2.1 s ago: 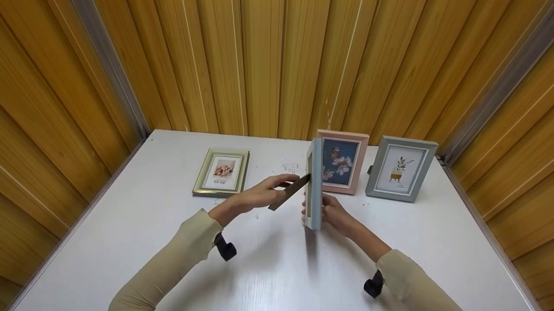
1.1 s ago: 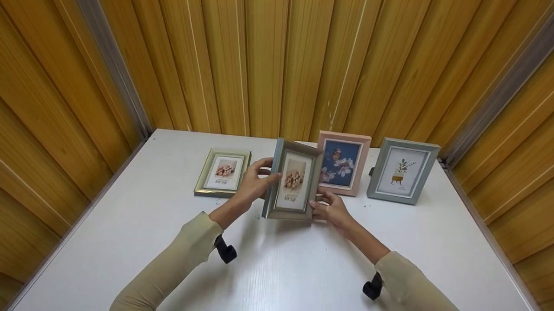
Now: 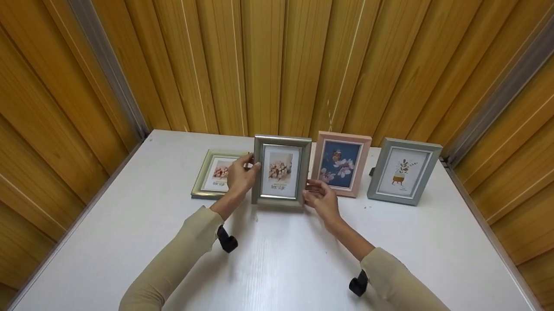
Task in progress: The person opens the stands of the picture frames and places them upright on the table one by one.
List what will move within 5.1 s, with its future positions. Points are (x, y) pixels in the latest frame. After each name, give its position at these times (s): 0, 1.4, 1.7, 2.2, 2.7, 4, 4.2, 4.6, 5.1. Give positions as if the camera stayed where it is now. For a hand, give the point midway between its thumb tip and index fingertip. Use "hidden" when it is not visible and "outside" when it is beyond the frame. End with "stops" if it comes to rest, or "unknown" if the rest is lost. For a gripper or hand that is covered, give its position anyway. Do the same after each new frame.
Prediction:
left hand: (261, 161) (264, 152) (261, 156) (226, 167) (206, 174) (205, 186) (207, 189) (210, 193) (210, 193)
right hand: (310, 190) (305, 188) (307, 190) (279, 202) (252, 205) (253, 203) (258, 200) stops

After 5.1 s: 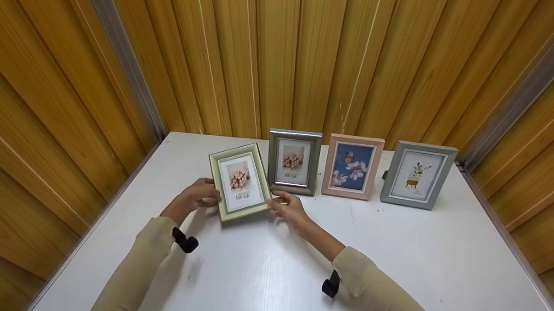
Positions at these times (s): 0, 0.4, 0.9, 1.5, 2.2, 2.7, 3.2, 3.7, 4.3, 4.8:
pale gold picture frame: (240, 182) (243, 184) (263, 184) (299, 187) (317, 183) (328, 177) (332, 179) (338, 179) (338, 179) (326, 181)
left hand: (224, 193) (227, 193) (246, 195) (282, 194) (313, 188) (326, 195) (331, 202) (328, 199) (320, 191) (315, 183)
right hand: (274, 201) (275, 205) (294, 204) (326, 204) (328, 203) (324, 203) (331, 203) (336, 205) stops

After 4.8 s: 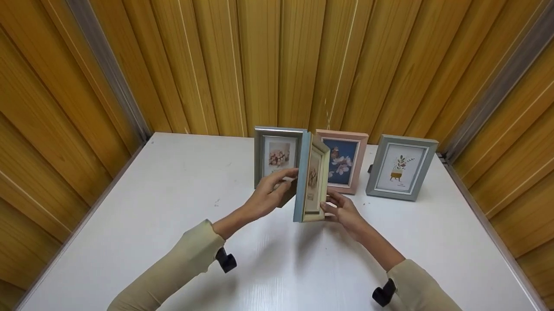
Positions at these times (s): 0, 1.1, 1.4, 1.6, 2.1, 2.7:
pale gold picture frame: (312, 177) (293, 184) (286, 185) (278, 186) (246, 184) (221, 162)
left hand: (300, 179) (274, 179) (266, 179) (258, 178) (227, 178) (203, 160)
right hand: (325, 200) (320, 204) (313, 205) (307, 205) (281, 205) (254, 194)

